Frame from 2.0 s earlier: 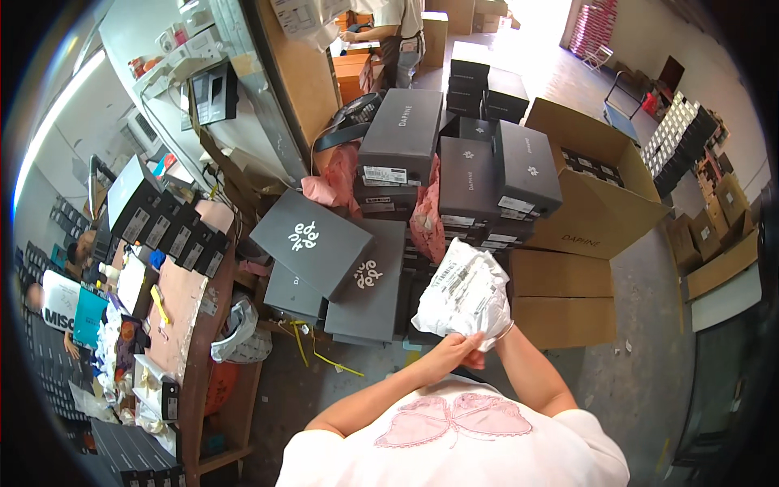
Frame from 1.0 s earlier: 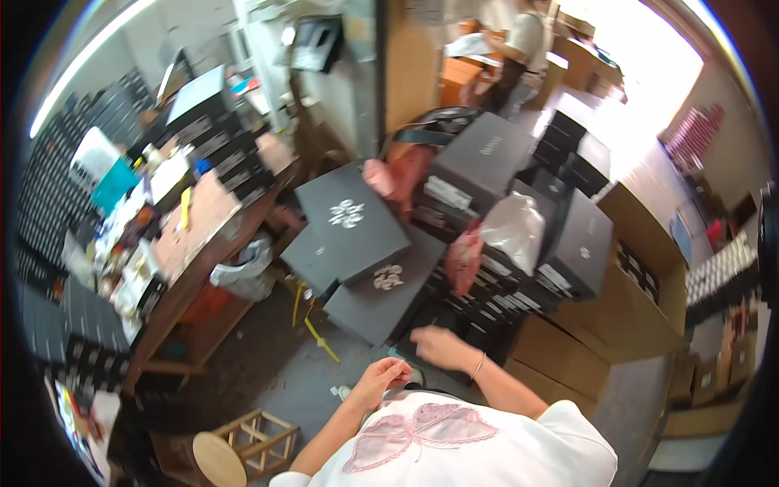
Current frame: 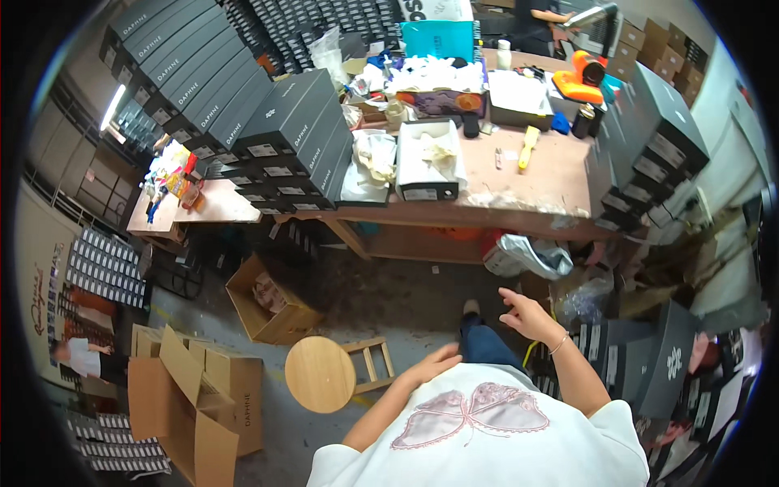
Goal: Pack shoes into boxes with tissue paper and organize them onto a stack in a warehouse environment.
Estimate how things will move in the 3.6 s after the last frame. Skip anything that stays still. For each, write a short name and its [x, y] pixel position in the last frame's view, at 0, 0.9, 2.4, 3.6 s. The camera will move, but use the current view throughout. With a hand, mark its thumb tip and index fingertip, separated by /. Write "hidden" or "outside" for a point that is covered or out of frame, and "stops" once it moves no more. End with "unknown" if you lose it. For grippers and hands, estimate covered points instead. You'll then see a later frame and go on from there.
cream high-heeled shoe with ribbon: [375, 156] [375, 156] [431, 181] [438, 155]
cream high-heeled shoe with ribbon: [433, 151] [413, 123] [475, 169] [466, 138]
left hand: [455, 352]/[459, 352] [388, 167]/[391, 166] [424, 183]/[435, 174] [433, 126]/[450, 136]
right hand: [505, 319]/[504, 291] [424, 171]/[420, 155] [492, 187]/[478, 173] [482, 122]/[455, 135]

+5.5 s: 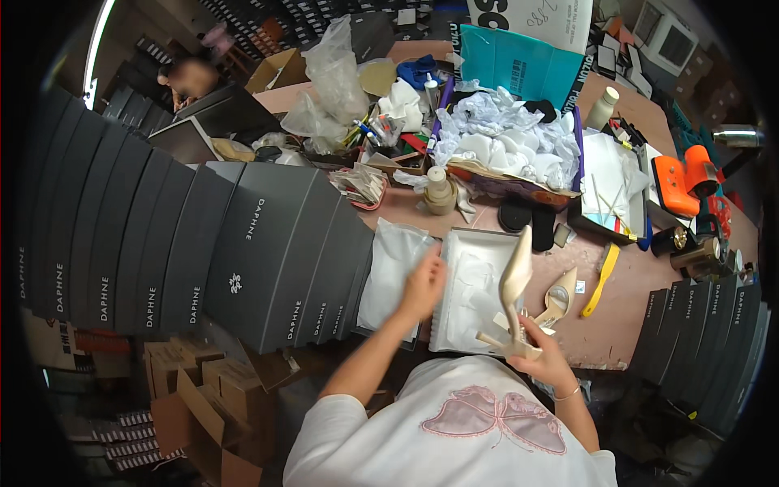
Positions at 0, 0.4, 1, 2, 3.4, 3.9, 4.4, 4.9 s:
cream high-heeled shoe with ribbon: [514, 292] [555, 302] [467, 360] [472, 356] [465, 293] stops
cream high-heeled shoe with ribbon: [557, 300] [557, 300] [557, 300] [557, 300] [557, 300] [561, 309] [463, 329] [437, 361]
white tissue shoe bag: [394, 274] [420, 236] [433, 291] [466, 362] [473, 310] [468, 306] stops
white tissue shoe bag: hidden [398, 306] [398, 306] [398, 306] [404, 262] [400, 286] [391, 297] [391, 297]
left hand: [442, 269]/[433, 244] [445, 238]/[442, 237] [409, 321]/[434, 300] [427, 408]/[391, 353] [411, 311]/[404, 304] [429, 296]/[416, 273] [414, 310]/[432, 300] [421, 337]/[453, 336]
right hand: [508, 362]/[515, 317] [577, 354]/[540, 323] [506, 381]/[469, 355] [428, 368]/[434, 343] [461, 327]/[475, 300] [544, 336]/[553, 329] [466, 403]/[467, 372] [436, 345]/[438, 334]

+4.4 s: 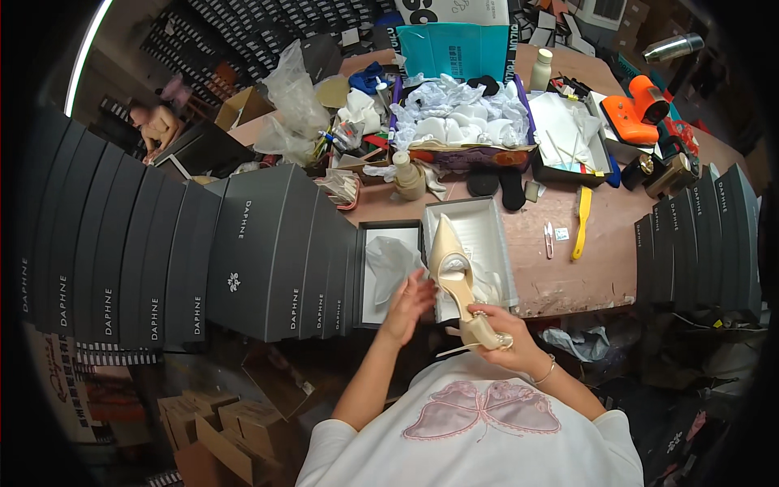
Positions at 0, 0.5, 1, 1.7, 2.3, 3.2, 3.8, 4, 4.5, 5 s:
cream high-heeled shoe with ribbon: [456, 280] [442, 327] [454, 314] [444, 298] [433, 292] [434, 290] [426, 301] [427, 300] [438, 301] [437, 284]
white toe insert: [454, 264] hidden hidden [434, 281] [483, 278] [466, 225] [466, 225] [466, 225] [463, 225] [429, 276]
left hand: [408, 278]/[424, 270] [420, 304]/[452, 299] [429, 298]/[452, 296] [420, 285]/[446, 284] [406, 278]/[434, 274] [411, 275]/[440, 275] [399, 250]/[414, 258] [403, 252]/[416, 257] [406, 261]/[439, 259] [412, 259]/[440, 261]
right hand: [479, 353]/[472, 321] [437, 311]/[436, 298] [441, 300]/[445, 287] [441, 289]/[436, 274] [461, 276]/[467, 267] [405, 283]/[420, 276] [397, 272]/[397, 267] [395, 281]/[397, 271] [472, 238]/[472, 236] [443, 300]/[439, 291]

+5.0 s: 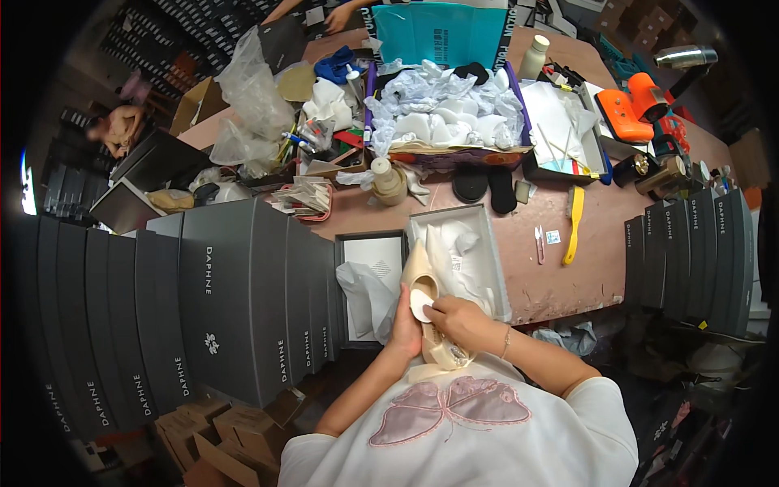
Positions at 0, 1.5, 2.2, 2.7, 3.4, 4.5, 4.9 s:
cream high-heeled shoe with ribbon: [427, 304] [417, 312] [433, 305] [433, 300] [441, 293] [446, 335] [465, 300]
white tissue shoe bag: [366, 297] [366, 297] [366, 297] [366, 297] [366, 297] [376, 337] [457, 293]
white toe insert: [421, 303] [412, 295] [428, 291] [429, 287] [430, 281] hidden hidden
left hand: [400, 283]/[430, 279] [404, 296]/[433, 305] [423, 292]/[446, 300] [419, 287]/[442, 283] [418, 289]/[459, 288] [359, 336]/[358, 325] [468, 363]/[484, 356]
right hand: [437, 324]/[432, 315] [463, 266]/[458, 252] [471, 285]/[472, 279] [434, 314]/[427, 291] [494, 307]/[475, 254] [504, 330]/[466, 332] [472, 354]/[468, 343]

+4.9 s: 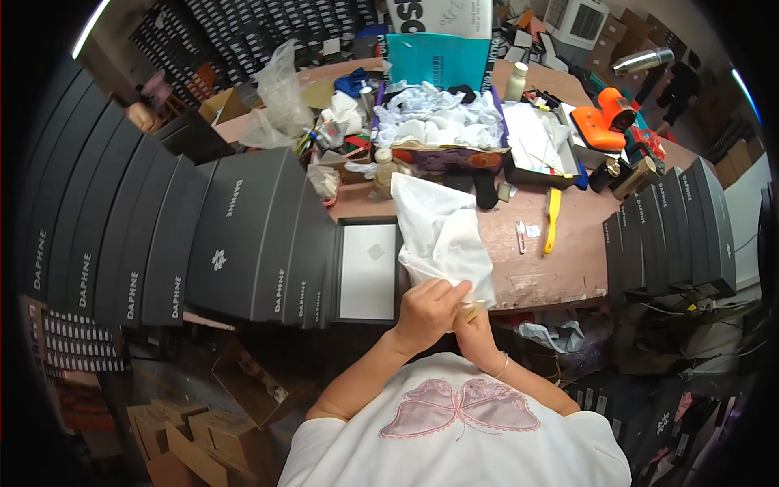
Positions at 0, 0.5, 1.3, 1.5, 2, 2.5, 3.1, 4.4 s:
cream high-heeled shoe with ribbon: [437, 248] [437, 248] [437, 248] [437, 248] [437, 247] [458, 228] [458, 228] hidden
cream high-heeled shoe with ribbon: [450, 256] [523, 246] [506, 232] [528, 255] [522, 254] [522, 254] [514, 247] [452, 259]
white tissue shoe bag: [441, 252] [441, 252] [441, 252] [441, 252] [439, 250] [459, 233] [459, 233] hidden
white tissue shoe bag: [442, 240] [530, 239] [509, 228] [528, 255] [522, 254] [522, 254] [514, 247] [452, 259]
white tissue paper sheet: [452, 232] [452, 232] [452, 232] [452, 232] [451, 255] [422, 268] [445, 251] [421, 255]
left hand: [453, 301]/[467, 286] [527, 297]/[545, 278] [494, 280]/[466, 243] [464, 312]/[462, 298] [411, 306]/[416, 317] [428, 292]/[427, 282] [459, 263]/[459, 252] [458, 267]/[446, 256]
right hand: [458, 306]/[453, 299] [546, 272]/[531, 256] [525, 269]/[527, 253] [526, 265]/[525, 253] [439, 280]/[442, 262] [482, 270]/[485, 248] [544, 267]/[546, 265] [489, 272]/[491, 273]

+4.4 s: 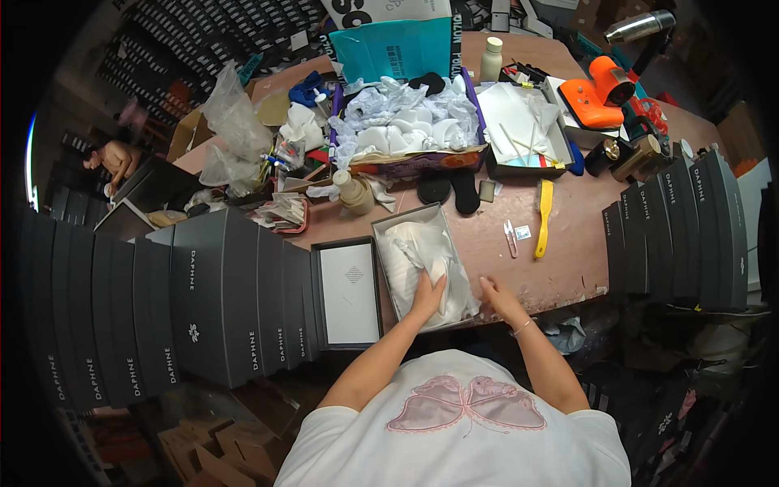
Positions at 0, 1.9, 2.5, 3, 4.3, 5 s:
dark grey shoebox base: [425, 269] [638, 218] [725, 238] [716, 244] hidden hidden
dark grey Daphne shoebox lid: [348, 292] [642, 204] [738, 230] [735, 233] hidden hidden
dark grey Daphne shoebox lid: [204, 297] [204, 297] [204, 297] [204, 297] [210, 289] [256, 287]
dark grey shoebox base: hidden hidden hidden hidden [217, 322] [260, 307]
left hand: [444, 281]/[431, 267] [558, 257]/[579, 256] [717, 306]/[705, 258] [670, 259]/[647, 248] [189, 338]/[187, 347] [249, 330]/[223, 330]
right hand: [476, 285]/[480, 282] [617, 357]/[680, 298] [753, 311]/[751, 291] [711, 297]/[707, 285] [319, 322]/[306, 285] [306, 272]/[315, 261]

